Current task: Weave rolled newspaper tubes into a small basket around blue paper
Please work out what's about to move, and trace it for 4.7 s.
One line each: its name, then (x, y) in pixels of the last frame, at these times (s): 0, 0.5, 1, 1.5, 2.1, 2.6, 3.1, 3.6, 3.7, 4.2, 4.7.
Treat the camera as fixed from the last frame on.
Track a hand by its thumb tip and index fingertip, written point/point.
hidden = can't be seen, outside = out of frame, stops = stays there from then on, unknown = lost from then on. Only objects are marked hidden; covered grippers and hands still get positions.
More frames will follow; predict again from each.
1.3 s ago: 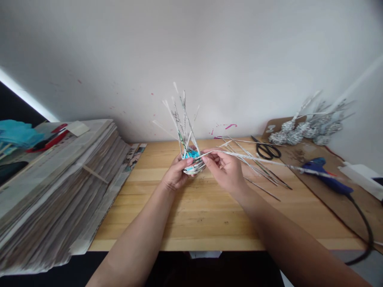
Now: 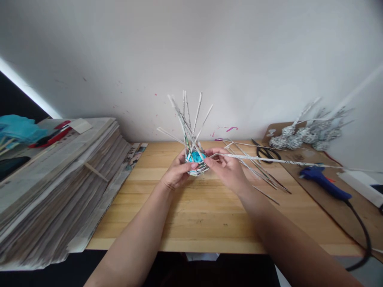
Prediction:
small woven newspaper basket with blue paper core: (196, 161) (198, 160) (195, 158) (190, 156) (192, 158) (198, 161) (197, 160) (196, 158) (196, 159) (201, 166) (201, 169)
left hand: (199, 164)/(199, 150) (202, 162)/(201, 151) (201, 160)/(198, 150) (194, 160)/(192, 140) (197, 159)/(195, 143) (204, 167)/(201, 151) (203, 163)/(200, 152) (203, 161)/(198, 152) (204, 162)/(199, 152) (208, 167)/(205, 158) (210, 169)/(208, 159)
right hand: (204, 160)/(205, 154) (203, 159)/(209, 155) (205, 159)/(208, 151) (199, 162)/(204, 158) (202, 160)/(207, 156) (207, 160)/(204, 154) (207, 158)/(213, 162) (205, 158)/(205, 154) (206, 159)/(204, 156) (209, 156)/(209, 156) (209, 155)/(208, 151)

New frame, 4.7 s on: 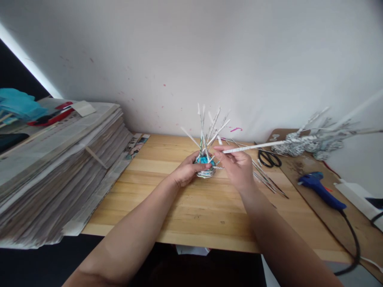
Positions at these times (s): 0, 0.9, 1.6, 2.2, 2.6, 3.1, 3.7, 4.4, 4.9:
left hand: (213, 166)/(211, 156) (212, 163)/(207, 154) (209, 157)/(208, 155) (211, 158)/(208, 155) (212, 160)/(209, 157) (212, 160)/(209, 156) (210, 161)/(207, 155) (208, 160)/(204, 154) (203, 150)/(203, 152)
right hand: (215, 152)/(213, 148) (216, 155)/(213, 153) (218, 161)/(213, 159) (212, 161)/(211, 160) (213, 162)/(211, 161) (212, 164)/(211, 163) (212, 163)/(212, 164) (210, 163)/(209, 160) (210, 159)/(213, 160)

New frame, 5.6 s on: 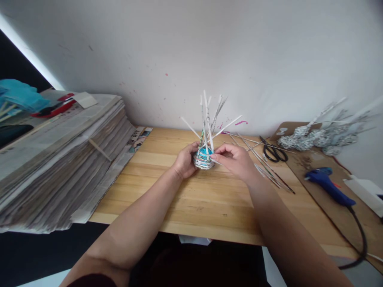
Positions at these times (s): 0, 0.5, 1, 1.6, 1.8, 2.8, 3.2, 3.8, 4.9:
small woven newspaper basket with blue paper core: (204, 157) (206, 154) (202, 151) (197, 147) (200, 148) (205, 151) (208, 159) (208, 162) (206, 156)
left hand: (201, 150)/(206, 145) (206, 139)/(209, 148) (211, 149)/(205, 142) (205, 142)/(200, 137) (207, 144)/(202, 139) (208, 150)/(207, 142) (217, 162)/(215, 151) (217, 168)/(214, 157) (214, 155)/(211, 147)
right hand: (210, 156)/(213, 157) (212, 153)/(213, 155) (218, 151)/(212, 148) (207, 152)/(209, 151) (210, 150)/(210, 152) (217, 148)/(213, 148) (216, 155)/(211, 154) (212, 162)/(211, 163) (216, 148)/(216, 146)

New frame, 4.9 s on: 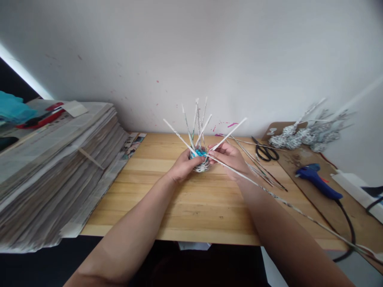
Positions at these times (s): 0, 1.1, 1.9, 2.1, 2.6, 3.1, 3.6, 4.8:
small woven newspaper basket with blue paper core: (200, 159) (202, 159) (200, 160) (200, 162) (198, 161) (196, 160) (200, 163) (200, 146)
left hand: (207, 157)/(204, 149) (209, 155)/(206, 151) (205, 158)/(202, 152) (207, 159)/(205, 154) (206, 160)/(203, 154) (206, 160)/(201, 152) (211, 168)/(206, 155) (206, 151)/(190, 139)
right hand: (208, 151)/(209, 149) (210, 150)/(207, 152) (208, 155)/(207, 156) (207, 156)/(206, 157) (207, 155)/(205, 157) (208, 156)/(206, 158) (206, 157)/(208, 156) (208, 154)/(212, 140)

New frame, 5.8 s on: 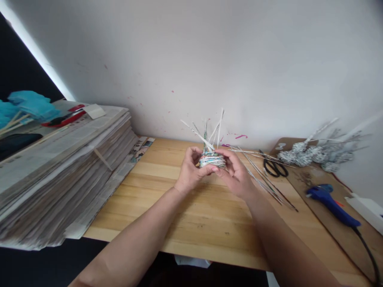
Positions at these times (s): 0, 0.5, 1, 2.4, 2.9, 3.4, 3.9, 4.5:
left hand: (219, 167)/(200, 154) (207, 154)/(202, 154) (209, 156)/(202, 156) (211, 158)/(203, 154) (216, 163)/(206, 157) (210, 158)/(203, 156) (204, 153)/(204, 157) (211, 156)/(205, 157)
right hand: (214, 169)/(215, 152) (214, 166)/(216, 152) (212, 167)/(214, 154) (216, 166)/(218, 151) (221, 160)/(222, 154) (222, 158)/(218, 151) (220, 159)/(215, 149) (218, 159)/(218, 150)

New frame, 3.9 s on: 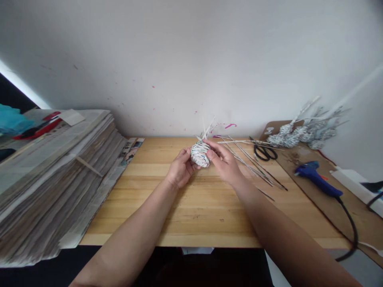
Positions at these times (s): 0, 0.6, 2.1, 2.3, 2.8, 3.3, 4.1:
small woven newspaper basket with blue paper core: (200, 154) (205, 154) (211, 154) (210, 155) (210, 155) (211, 157) (212, 160)
left hand: (193, 147)/(194, 151) (198, 149)/(194, 150) (204, 155)/(204, 151) (204, 155)/(204, 151) (201, 157)/(203, 149) (203, 158)/(208, 152) (207, 159)/(209, 151)
right hand: (207, 150)/(203, 141) (206, 150)/(206, 142) (212, 151)/(210, 142) (211, 151)/(209, 142) (210, 150)/(208, 144) (216, 147)/(212, 147) (213, 142)/(212, 149)

